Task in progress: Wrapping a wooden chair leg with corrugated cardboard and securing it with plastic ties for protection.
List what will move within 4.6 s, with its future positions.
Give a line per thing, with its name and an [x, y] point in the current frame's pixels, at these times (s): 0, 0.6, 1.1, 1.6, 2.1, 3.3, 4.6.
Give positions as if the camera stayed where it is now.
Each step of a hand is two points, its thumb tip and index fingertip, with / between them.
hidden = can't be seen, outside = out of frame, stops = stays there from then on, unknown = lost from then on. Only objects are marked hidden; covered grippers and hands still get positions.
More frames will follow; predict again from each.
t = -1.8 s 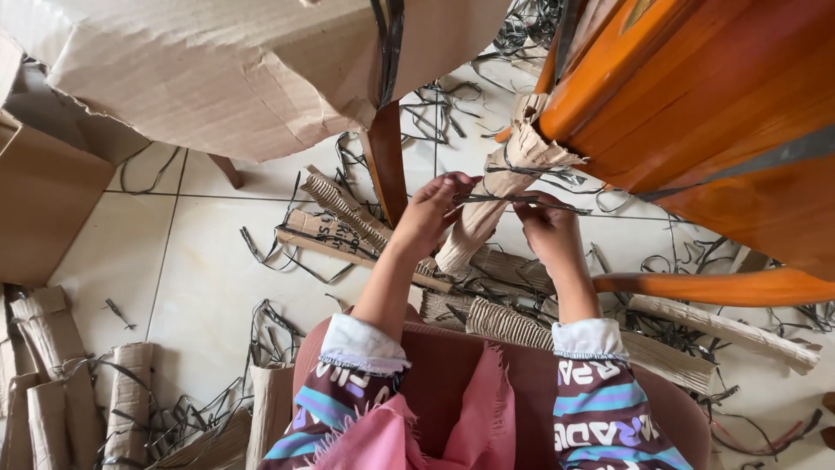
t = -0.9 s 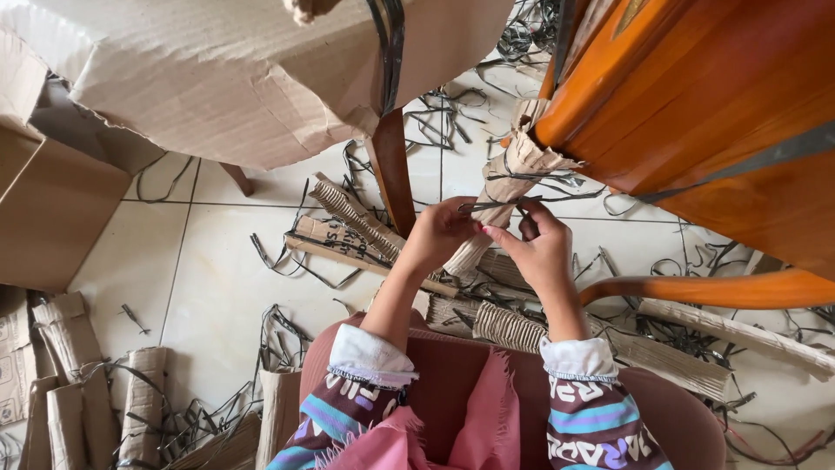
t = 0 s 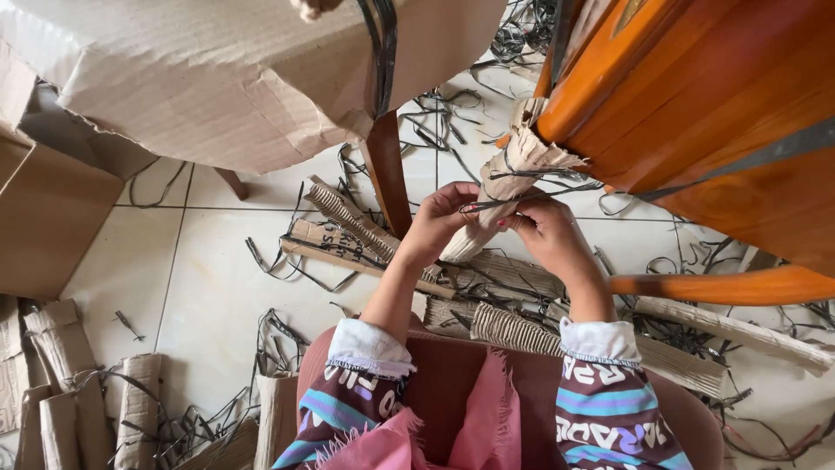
black plastic tie: [483, 206] [486, 204] [488, 205] [475, 206] [504, 228] [511, 228] [504, 233]
left hand: [484, 212]/[480, 190] [482, 208]/[482, 200] [483, 212]/[488, 201] [479, 204]/[470, 197] [493, 228]/[506, 227] [507, 227]/[516, 222] [509, 236]/[513, 243]
right hand: [488, 214]/[504, 217] [492, 213]/[501, 205] [491, 216]/[502, 205] [494, 216]/[509, 204] [497, 218]/[502, 225] [516, 228]/[515, 225] [508, 221]/[507, 225]

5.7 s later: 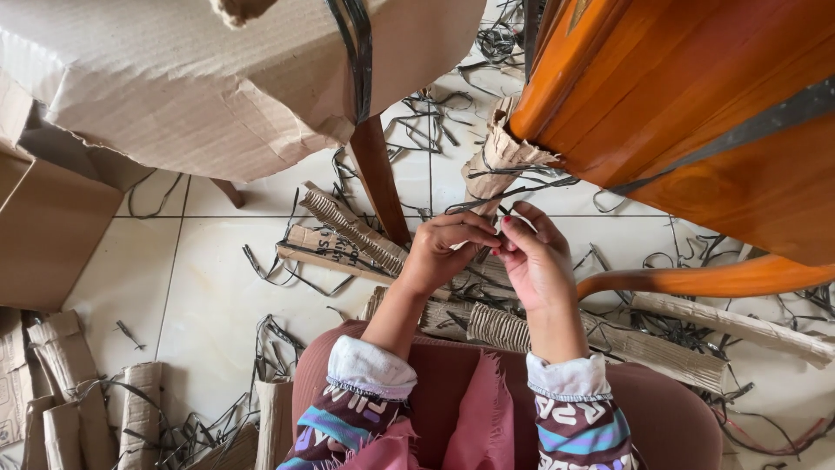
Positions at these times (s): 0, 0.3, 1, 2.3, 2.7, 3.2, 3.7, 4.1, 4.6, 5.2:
black plastic tie: [500, 228] [500, 233] [507, 241] [501, 242] [506, 233] [489, 228] [481, 209] [493, 217] [494, 220] [490, 227]
left hand: [497, 238]/[497, 247] [499, 241]/[495, 246] [491, 237]/[491, 246] [499, 246]/[495, 253] [492, 241]/[490, 253] [463, 217]/[471, 247] [430, 203]/[436, 225] [481, 228]/[476, 230] [490, 224]/[491, 224] [494, 230]/[489, 219]
right hand: [503, 221]/[511, 212] [508, 215]/[506, 222] [551, 228]/[548, 241] [499, 216]/[493, 230] [541, 223]/[524, 235] [508, 235]/[507, 245] [511, 196]/[506, 206] [506, 202]/[509, 211] [508, 226]/[507, 228] [513, 236]/[510, 233]

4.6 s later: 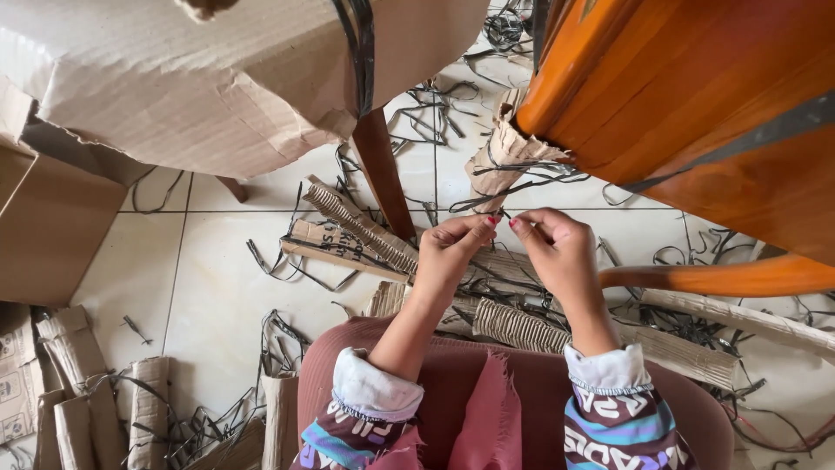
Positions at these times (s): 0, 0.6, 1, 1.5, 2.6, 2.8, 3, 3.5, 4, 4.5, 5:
black plastic tie: [501, 217] [497, 223] [496, 224] [495, 221] [501, 218] [504, 218] [502, 218] [495, 212] [477, 262] [464, 266] [478, 261]
left hand: [497, 221]/[498, 220] [501, 227]/[495, 216] [504, 229]/[497, 216] [495, 235]/[496, 219] [499, 229]/[487, 222] [497, 231]/[498, 218] [492, 229]/[495, 221] [468, 230]/[465, 232] [442, 230]/[454, 241] [420, 234]/[442, 240] [446, 268]/[451, 270]
right hand: [515, 222]/[514, 225] [520, 233]/[517, 229] [499, 222]/[495, 219] [491, 224]/[491, 224] [508, 219]/[513, 208] [512, 222]/[513, 208] [508, 225]/[510, 208] [527, 193]/[531, 219] [507, 269]/[508, 262] [485, 283]/[487, 281] [516, 254]/[515, 252]

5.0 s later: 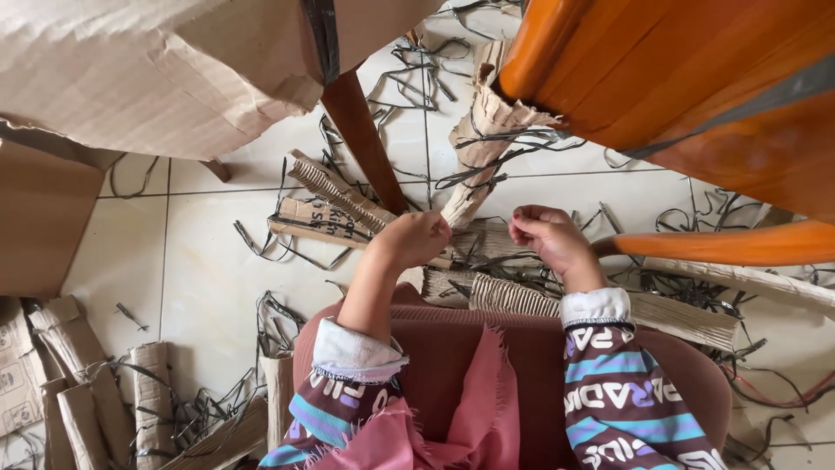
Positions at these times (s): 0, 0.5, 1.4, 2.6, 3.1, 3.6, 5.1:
black plastic tie: [472, 230] [462, 235] [472, 193] [482, 191] [473, 187] [472, 189] [486, 214]
left hand: [439, 239]/[445, 240] [438, 238]/[443, 238] [437, 221]/[439, 193] [488, 202]/[459, 188] [453, 201]/[460, 164] [449, 191]/[453, 187] [490, 208]/[490, 206]
right hand: [512, 221]/[511, 219] [483, 254]/[475, 244] [504, 188]/[500, 185] [462, 199]/[474, 183] [457, 197]/[470, 195] [456, 205]/[476, 200] [494, 223]/[487, 220]

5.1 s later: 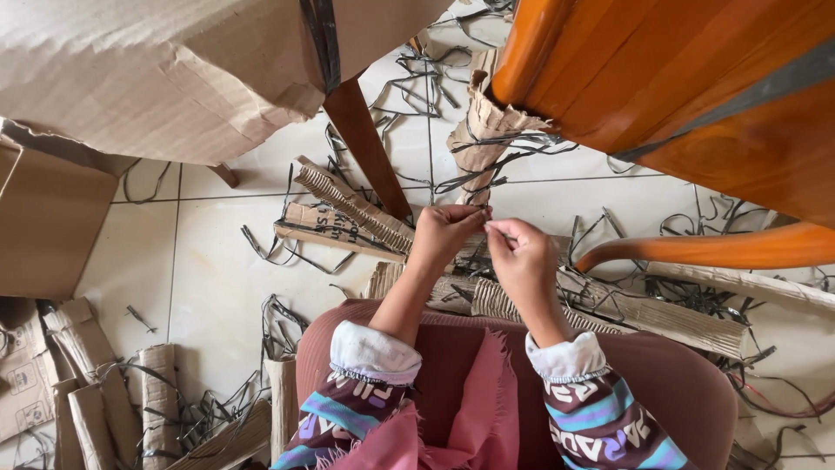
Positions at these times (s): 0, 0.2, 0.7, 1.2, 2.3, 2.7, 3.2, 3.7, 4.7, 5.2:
black plastic tie: [485, 219] [487, 228] [490, 220] [480, 230] [493, 227] [490, 220] [494, 217] [491, 221] [477, 211] [469, 210]
left hand: [489, 213]/[489, 211] [489, 212]/[492, 208] [490, 216]/[491, 213] [494, 227]/[493, 223] [489, 238]/[493, 233] [489, 240]/[494, 235] [493, 244]/[487, 222] [495, 247]/[492, 223] [441, 212]/[451, 222] [426, 189]/[433, 191]
right hand: [493, 229]/[486, 226] [483, 242]/[477, 243] [495, 213]/[495, 211] [480, 208]/[483, 222] [519, 207]/[513, 215] [500, 206]/[496, 207] [507, 209]/[515, 203] [494, 211]/[486, 205] [509, 219]/[503, 213] [488, 235]/[487, 251]

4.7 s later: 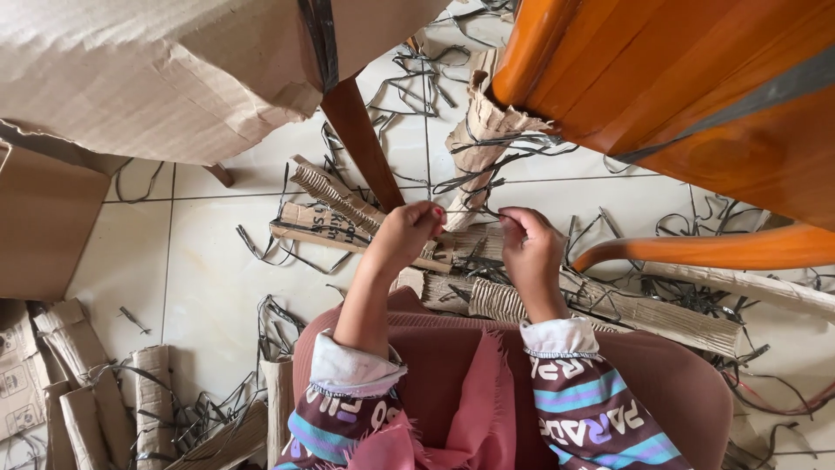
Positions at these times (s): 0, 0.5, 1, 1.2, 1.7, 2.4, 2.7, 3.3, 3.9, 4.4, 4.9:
left hand: [439, 212]/[449, 222] [424, 189]/[430, 191] [419, 180]/[423, 189] [446, 191]/[443, 205] [473, 213]/[471, 219] [479, 214]/[474, 219] [480, 221]/[473, 217] [475, 214]/[472, 220] [473, 224]/[471, 221] [473, 221]/[476, 210] [455, 215]/[453, 218]
right hand: [507, 219]/[501, 213] [487, 236]/[485, 252] [494, 214]/[496, 224] [491, 219]/[498, 229] [480, 236]/[489, 247] [499, 225]/[496, 222] [478, 222]/[480, 219] [481, 224]/[482, 216] [485, 216]/[488, 205] [483, 220]/[490, 202] [493, 214]/[502, 207]

